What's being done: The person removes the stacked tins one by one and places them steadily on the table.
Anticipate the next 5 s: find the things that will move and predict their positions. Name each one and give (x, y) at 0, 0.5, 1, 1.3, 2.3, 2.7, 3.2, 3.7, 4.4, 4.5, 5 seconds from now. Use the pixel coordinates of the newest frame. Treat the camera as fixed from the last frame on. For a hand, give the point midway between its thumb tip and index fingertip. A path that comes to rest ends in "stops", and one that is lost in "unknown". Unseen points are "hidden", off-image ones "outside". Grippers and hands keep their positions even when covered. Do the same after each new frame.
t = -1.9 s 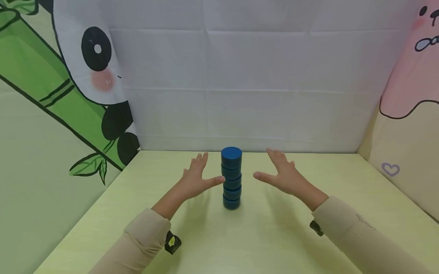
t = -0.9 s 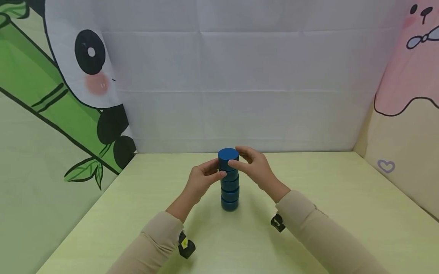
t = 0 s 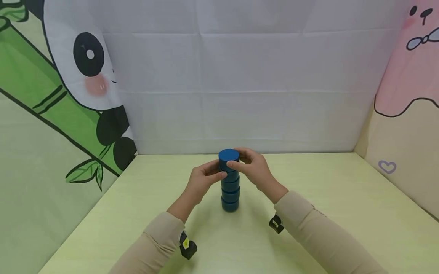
round blue tin: (229, 159) (243, 156) (253, 163) (255, 173) (258, 195) (260, 199) (260, 201) stops
right hand: (225, 155) (237, 153) (248, 160) (249, 170) (251, 191) (253, 196) (252, 198) (253, 200) (255, 202) (255, 201) (251, 181)

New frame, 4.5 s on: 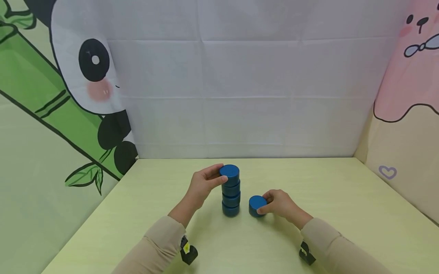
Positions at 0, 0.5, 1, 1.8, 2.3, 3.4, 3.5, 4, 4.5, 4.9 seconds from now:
round blue tin: (230, 175) (230, 175) (230, 175) (232, 175) (232, 174) (258, 180) (260, 181) (272, 185) (277, 192) (277, 200)
right hand: (253, 205) (249, 184) (234, 173) (227, 171) (228, 170) (253, 175) (256, 177) (267, 180) (271, 188) (270, 197)

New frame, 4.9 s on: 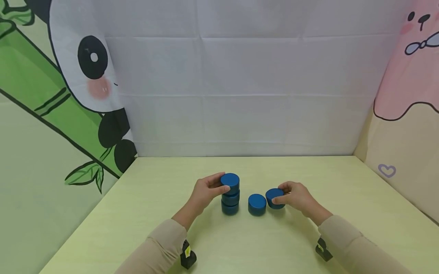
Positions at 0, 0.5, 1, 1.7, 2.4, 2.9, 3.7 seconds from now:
round blue tin: (275, 198) (277, 202) (277, 203) (279, 202) (281, 203) (279, 207) (279, 207)
right hand: (269, 195) (270, 199) (271, 200) (275, 201) (276, 201) (258, 179) (231, 180)

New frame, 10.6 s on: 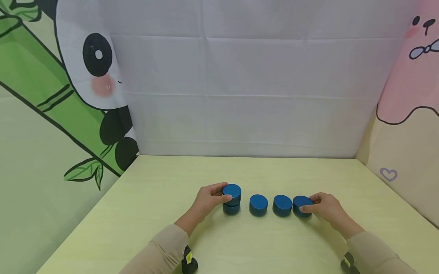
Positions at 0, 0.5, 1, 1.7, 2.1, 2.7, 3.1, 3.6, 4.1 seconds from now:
right hand: (298, 203) (298, 205) (298, 206) (294, 195) (267, 184) (235, 186) (228, 191) (225, 191) (225, 192)

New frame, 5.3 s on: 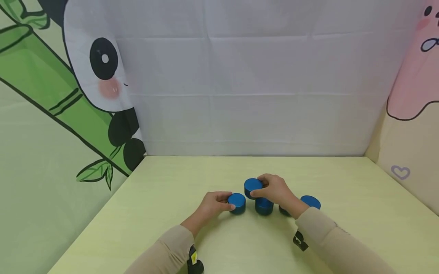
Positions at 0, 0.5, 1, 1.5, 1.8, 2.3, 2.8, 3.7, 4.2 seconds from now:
round blue tin: (253, 188) (266, 189) (283, 190) (301, 190) (312, 191) (326, 195) (331, 199) (331, 206) (330, 206)
right hand: (249, 184) (261, 185) (278, 187) (296, 187) (307, 188) (320, 191) (325, 195) (324, 202) (324, 203)

